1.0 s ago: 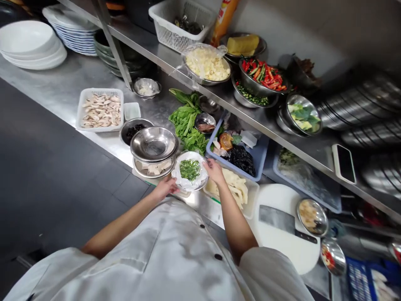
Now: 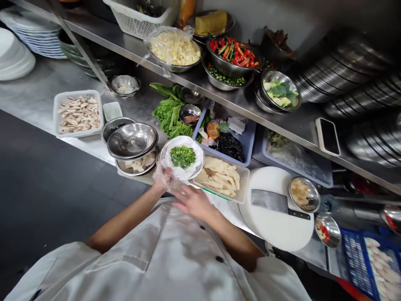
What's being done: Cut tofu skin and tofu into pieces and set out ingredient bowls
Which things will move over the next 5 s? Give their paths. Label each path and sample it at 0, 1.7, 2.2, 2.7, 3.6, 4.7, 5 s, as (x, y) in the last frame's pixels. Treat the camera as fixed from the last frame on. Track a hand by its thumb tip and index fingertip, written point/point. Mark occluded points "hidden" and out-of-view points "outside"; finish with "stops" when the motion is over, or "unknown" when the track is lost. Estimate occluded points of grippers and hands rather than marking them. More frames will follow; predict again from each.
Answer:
shallow steel bowl: (132, 140) (132, 144) (127, 155) (129, 154) (130, 154) (65, 158) (73, 204)
steel bowl of tofu cubes: (137, 161) (137, 161) hidden hidden hidden (153, 154) (132, 161)
right hand: (175, 198)/(172, 193) (137, 143)/(138, 141) (137, 146)/(130, 148) (180, 174)/(175, 172) (125, 147)/(124, 150) (144, 164)/(145, 166) (138, 174)/(142, 172)

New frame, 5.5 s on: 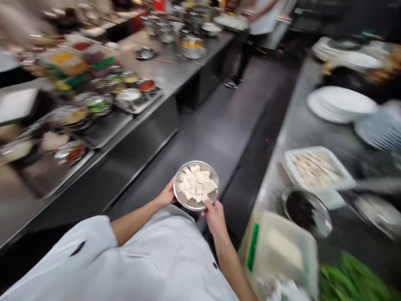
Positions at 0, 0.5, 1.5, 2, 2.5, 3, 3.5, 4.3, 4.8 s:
plastic-wrapped dish of chopped scallions: (279, 289) (279, 289) (279, 289) (279, 289) outside (286, 290) (284, 278) (282, 278) outside
steel bowl of tofu cubes: (196, 185) (100, 173) (105, 114) (106, 109) hidden hidden hidden hidden hidden
left hand: (185, 193)/(184, 178) (93, 187)/(95, 180) (105, 125)/(103, 122) unknown
right hand: (204, 199)/(205, 201) (108, 169)/(120, 174) (164, 194)/(168, 200) unknown

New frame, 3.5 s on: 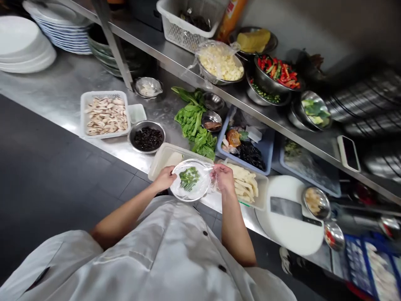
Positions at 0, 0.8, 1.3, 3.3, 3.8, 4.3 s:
plastic-wrapped dish of chopped scallions: (190, 180) (190, 189) (207, 178) hidden hidden hidden
left hand: (176, 176)/(179, 176) (174, 181)/(172, 182) (194, 179)/(192, 176) (205, 183)/(203, 182) (187, 236)/(181, 234) unknown
right hand: (213, 165)/(214, 167) (223, 198)/(224, 204) (195, 198)/(196, 189) unknown

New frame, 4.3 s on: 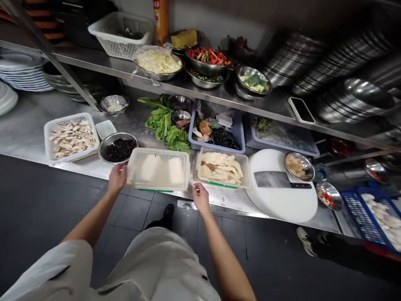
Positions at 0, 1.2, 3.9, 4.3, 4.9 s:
translucent container lid: (159, 169) (154, 158) (150, 112) stops
large white tofu block: hidden hidden (232, 180) (251, 182) (280, 185)
black-handled cleaver: (278, 181) (278, 181) (271, 178) (288, 197) (311, 206)
right hand: (193, 188)/(192, 188) (173, 167)/(176, 163) (300, 190)/(292, 184) (322, 219)/(309, 207) (335, 235)/(323, 227)

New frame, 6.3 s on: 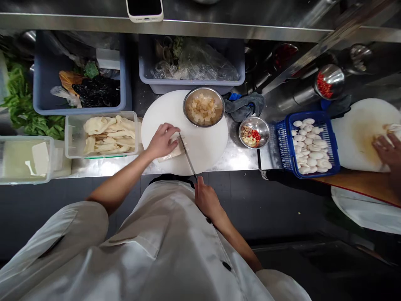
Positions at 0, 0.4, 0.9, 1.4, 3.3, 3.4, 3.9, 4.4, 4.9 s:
clear tofu container with green clips: (26, 160) (26, 160) (26, 160) (26, 160) (26, 160) (26, 160) (21, 162) (14, 173) (66, 224)
large white tofu block: (169, 149) (168, 150) (170, 148) (169, 148) hidden (1, 162) (26, 158) (10, 169) (60, 225)
black-handled cleaver: (189, 157) (208, 162) (226, 182) (183, 156) (169, 133) stops
left hand: (179, 142)/(182, 134) (181, 142)/(182, 128) (174, 157)/(176, 140) (174, 155)/(174, 144) unknown
right hand: (196, 186)/(196, 186) (216, 181)/(216, 183) (231, 206)/(231, 208) (193, 193)/(192, 188) (113, 149)/(122, 142) (76, 155)/(90, 151) (49, 161)/(59, 155) (53, 176)/(59, 173) (100, 254)/(106, 245)

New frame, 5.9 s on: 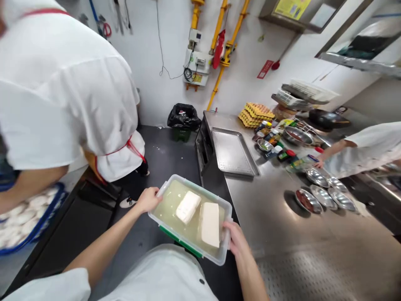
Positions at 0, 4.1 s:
clear tofu container with green clips: (191, 218) (100, 108)
large white tofu block: (188, 207) (99, 109)
left hand: (159, 198)/(159, 198) (106, 109)/(106, 111)
right hand: (219, 224)/(219, 223) (78, 84)/(79, 84)

